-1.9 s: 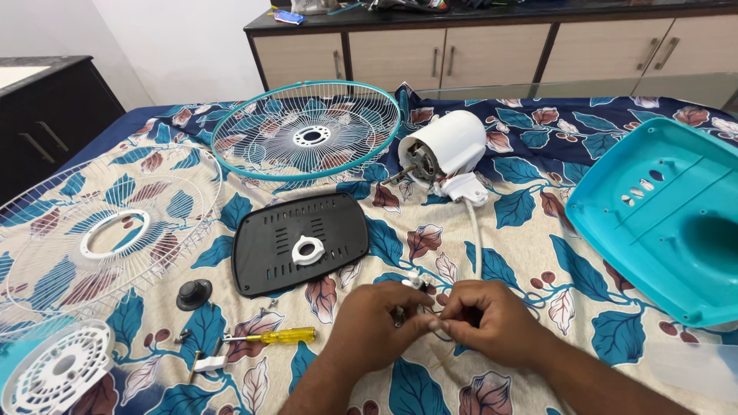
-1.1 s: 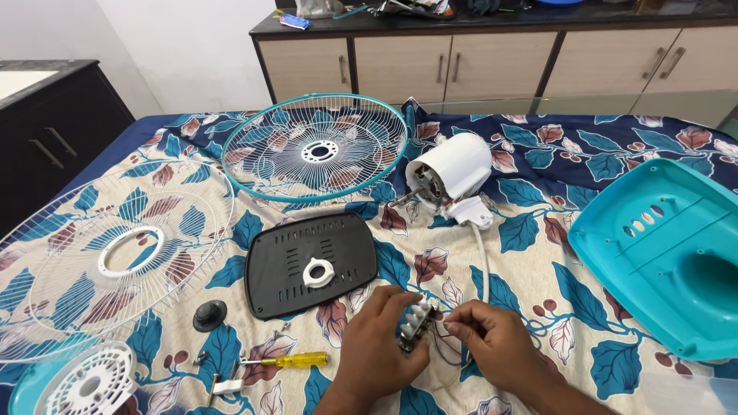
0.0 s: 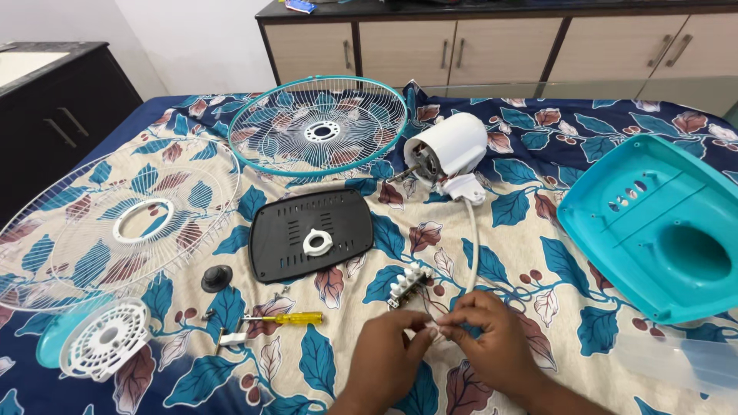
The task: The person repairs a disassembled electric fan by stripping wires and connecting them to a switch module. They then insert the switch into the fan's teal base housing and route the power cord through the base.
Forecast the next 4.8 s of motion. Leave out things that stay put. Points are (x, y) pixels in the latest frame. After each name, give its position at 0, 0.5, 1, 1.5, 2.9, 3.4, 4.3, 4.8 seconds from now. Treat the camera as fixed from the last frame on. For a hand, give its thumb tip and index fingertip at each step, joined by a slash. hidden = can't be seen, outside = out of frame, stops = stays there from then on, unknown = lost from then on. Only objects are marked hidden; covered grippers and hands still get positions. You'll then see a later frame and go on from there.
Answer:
push-button switch module: (408, 286) (408, 286) (404, 284) (421, 290) (423, 292) (411, 256) stops
white cable with thin wires: (475, 263) (469, 262) (471, 261) (468, 260) (466, 259) (468, 238) stops
left hand: (434, 334)/(429, 326) (433, 323)/(435, 344) (403, 304)/(386, 271) (414, 300)/(414, 296) (412, 297)/(418, 296) (407, 263)/(403, 253) (411, 268)/(401, 254) (411, 268)/(402, 257)
right hand: (441, 331)/(443, 322) (447, 338)/(444, 328) (448, 329)/(449, 318) (443, 318)/(438, 316) (435, 302)/(437, 295) (425, 262)/(424, 259) (427, 272)/(430, 269) (429, 270)/(431, 269)

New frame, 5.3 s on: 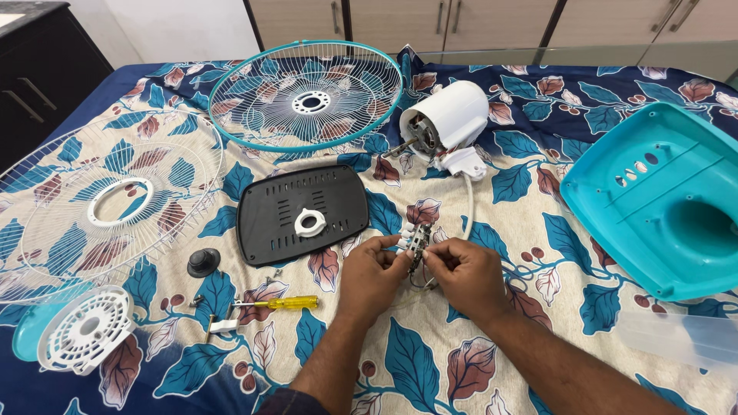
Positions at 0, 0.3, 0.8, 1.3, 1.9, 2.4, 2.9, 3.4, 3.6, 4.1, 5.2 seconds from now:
left hand: (411, 253)/(399, 240) (412, 256)/(401, 244) (411, 257)/(402, 246) (408, 255)/(401, 246) (407, 257)/(404, 251) (404, 253)/(399, 242) (402, 254)/(397, 245) (410, 258)/(410, 244) (418, 263)/(418, 256) (421, 261)/(414, 267) (413, 253)/(408, 274)
right hand: (426, 256)/(429, 253) (426, 258)/(426, 245) (426, 260)/(422, 246) (426, 262)/(422, 253) (429, 266)/(423, 259) (448, 233)/(454, 229) (420, 304)/(414, 300) (433, 276)/(430, 277) (433, 278)/(431, 278) (432, 277)/(431, 280) (435, 276)/(435, 274)

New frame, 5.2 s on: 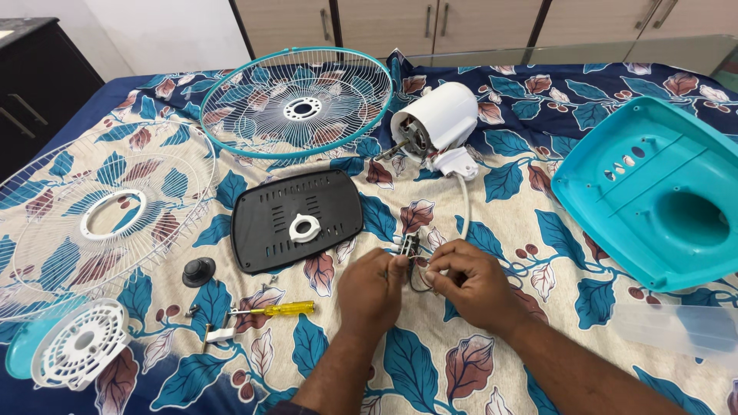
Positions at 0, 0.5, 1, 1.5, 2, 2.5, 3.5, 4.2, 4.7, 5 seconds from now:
left hand: (407, 254)/(402, 276) (422, 270)/(418, 269) (412, 260)/(406, 278) (424, 271)/(421, 269) (414, 264)/(408, 282) (417, 267)/(420, 261) (420, 271)/(422, 267) (422, 271)/(421, 266) (415, 262)/(419, 257) (421, 270)/(420, 266)

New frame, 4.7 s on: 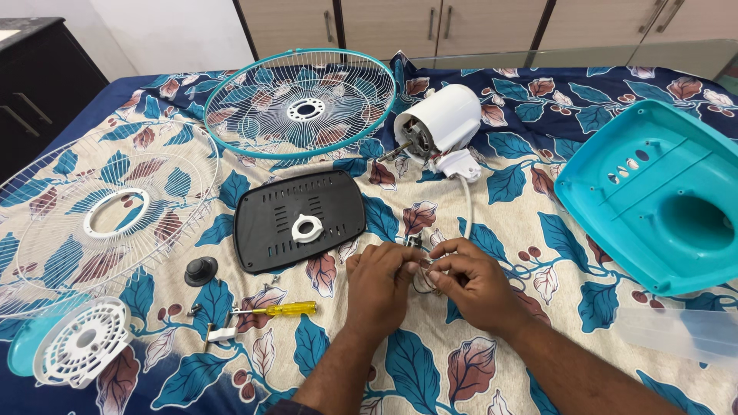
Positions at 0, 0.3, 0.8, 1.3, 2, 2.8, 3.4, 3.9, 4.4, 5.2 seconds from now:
push-button switch module: (412, 244) (412, 244) (408, 248) (412, 251) (423, 257) stops
left hand: (418, 263)/(421, 259) (423, 272)/(422, 267) (410, 257)/(391, 233) (413, 274)/(399, 244) (420, 276)/(408, 256) (427, 278)/(408, 255) (432, 282)/(410, 257) stops
right hand: (433, 276)/(429, 273) (433, 276)/(429, 276) (434, 270)/(435, 267) (430, 277)/(431, 267) (433, 274)/(433, 266) (437, 274)/(439, 270) (437, 274)/(440, 271) (437, 274)/(440, 271) (436, 275)/(428, 254) (432, 279)/(430, 268)

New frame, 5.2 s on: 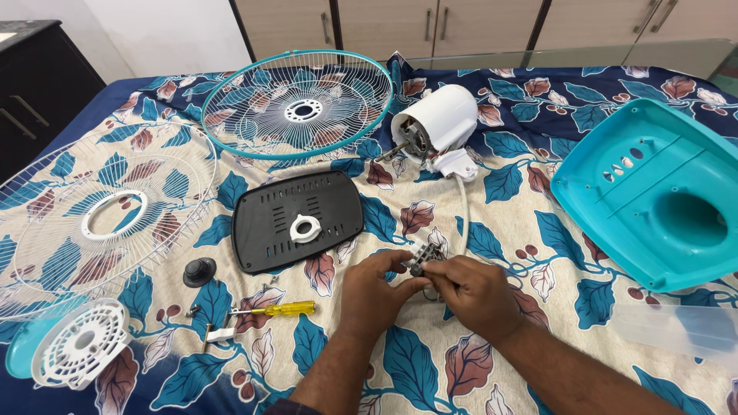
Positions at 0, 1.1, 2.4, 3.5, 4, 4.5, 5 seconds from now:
push-button switch module: (424, 258) (425, 262) (387, 279) (380, 276) (374, 275) stops
teal fan base housing: (649, 193) (649, 193) (649, 193) (649, 193) (649, 193) (649, 193) (633, 228)
white cable with thin wires: (465, 235) (465, 236) (464, 237) (464, 251) stops
left hand: (429, 287)/(409, 255) (432, 293)/(411, 259) (407, 318)/(371, 249) (393, 304)/(375, 250) (387, 300)/(369, 251) stops
right hand: (431, 278)/(428, 268) (435, 275)/(439, 269) (456, 289)/(436, 275) (535, 229)/(559, 197) (584, 247)/(602, 226) (654, 260)/(712, 253) (703, 266)/(718, 253)

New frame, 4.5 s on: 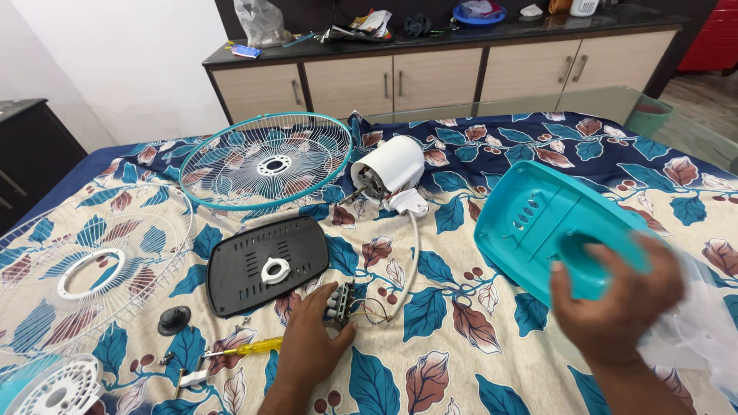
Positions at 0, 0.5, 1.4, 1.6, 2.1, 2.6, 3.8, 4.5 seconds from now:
push-button switch module: (340, 303) (339, 305) (339, 304) (339, 304) (337, 302) (339, 300) (342, 325) (342, 325)
teal fan base housing: (565, 236) (559, 243) (508, 245) (538, 229) (511, 228) (435, 251) (390, 268) (230, 238)
left hand: (352, 328)/(334, 284) (350, 328)/(333, 283) (351, 328)/(332, 283) (351, 327)/(333, 286) (342, 328)/(333, 283) (355, 324)/(331, 287) (335, 305)/(294, 267) (195, 284)/(191, 283)
right hand: (561, 265)/(596, 254) (610, 268)/(621, 256) (567, 256)/(572, 237) (590, 242)/(596, 227) (566, 239)/(569, 225) (490, 253)/(489, 242) (452, 272)/(455, 255) (374, 327)/(373, 293)

